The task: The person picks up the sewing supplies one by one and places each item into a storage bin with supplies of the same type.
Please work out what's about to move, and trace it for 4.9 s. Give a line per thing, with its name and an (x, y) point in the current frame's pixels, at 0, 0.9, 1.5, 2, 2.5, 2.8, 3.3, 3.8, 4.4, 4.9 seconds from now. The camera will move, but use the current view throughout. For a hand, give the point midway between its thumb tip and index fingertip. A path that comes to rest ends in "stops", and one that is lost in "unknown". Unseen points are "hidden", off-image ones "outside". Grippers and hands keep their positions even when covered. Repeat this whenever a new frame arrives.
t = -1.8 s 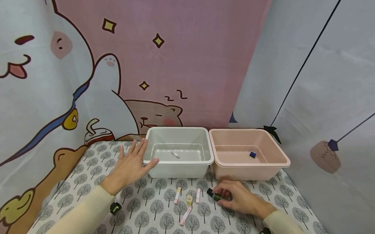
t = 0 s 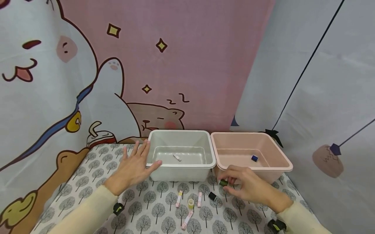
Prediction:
olive green thread spool: (223, 183) (231, 158) (233, 146) (234, 139) (234, 137) (232, 144) (227, 157) stops
right hand: (226, 185) (234, 160) (236, 146) (237, 140) (236, 138) (237, 137) (238, 137) (238, 138) (238, 142) (237, 151)

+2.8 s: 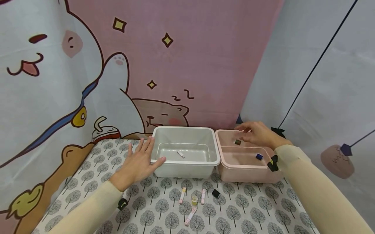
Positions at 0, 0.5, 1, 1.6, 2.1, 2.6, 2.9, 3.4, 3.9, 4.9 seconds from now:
olive green thread spool: (237, 142) (232, 156) stops
right hand: (242, 135) (243, 135) (244, 137) (243, 140) (242, 149) (238, 159) (236, 165) (233, 174) (228, 184) (218, 196)

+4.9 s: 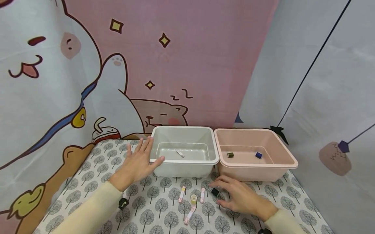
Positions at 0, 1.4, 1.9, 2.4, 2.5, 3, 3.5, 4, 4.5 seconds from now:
black thread spool: (215, 192) (217, 190) (218, 185) (218, 174) (219, 170) (227, 148) (230, 137) (227, 132) (225, 130)
right hand: (217, 195) (218, 191) (220, 186) (221, 176) (222, 171) (231, 150) (233, 138) (230, 133) (228, 132)

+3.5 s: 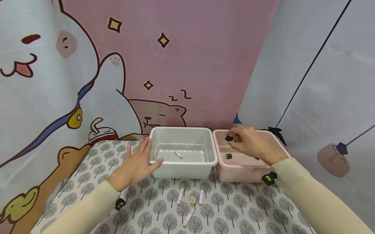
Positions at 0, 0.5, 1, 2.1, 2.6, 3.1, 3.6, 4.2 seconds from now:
black thread spool: (229, 138) (226, 133) (224, 132) (232, 162) stops
right hand: (232, 140) (229, 134) (227, 133) (229, 133) (229, 140) (226, 155) (218, 169) (210, 184)

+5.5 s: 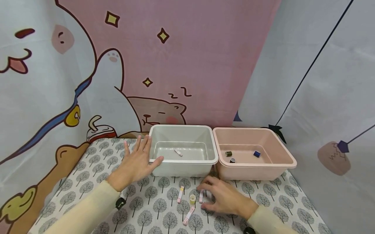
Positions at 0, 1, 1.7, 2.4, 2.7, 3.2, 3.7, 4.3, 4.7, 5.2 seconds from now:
small pink and white tube: (201, 196) (202, 197) (204, 192) (203, 187) (202, 183) (201, 175) (199, 164) (199, 151) (198, 144) (198, 136)
right hand: (203, 198) (204, 200) (206, 195) (205, 189) (204, 185) (203, 176) (201, 165) (201, 150) (200, 143) (200, 136)

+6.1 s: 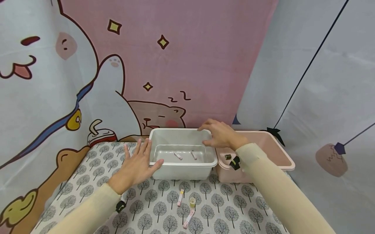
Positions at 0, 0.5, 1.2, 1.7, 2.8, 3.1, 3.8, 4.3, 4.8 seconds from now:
right hand: (204, 137) (205, 140) (205, 148) (204, 155) (200, 176) (197, 184) (194, 205) (191, 213) (191, 215)

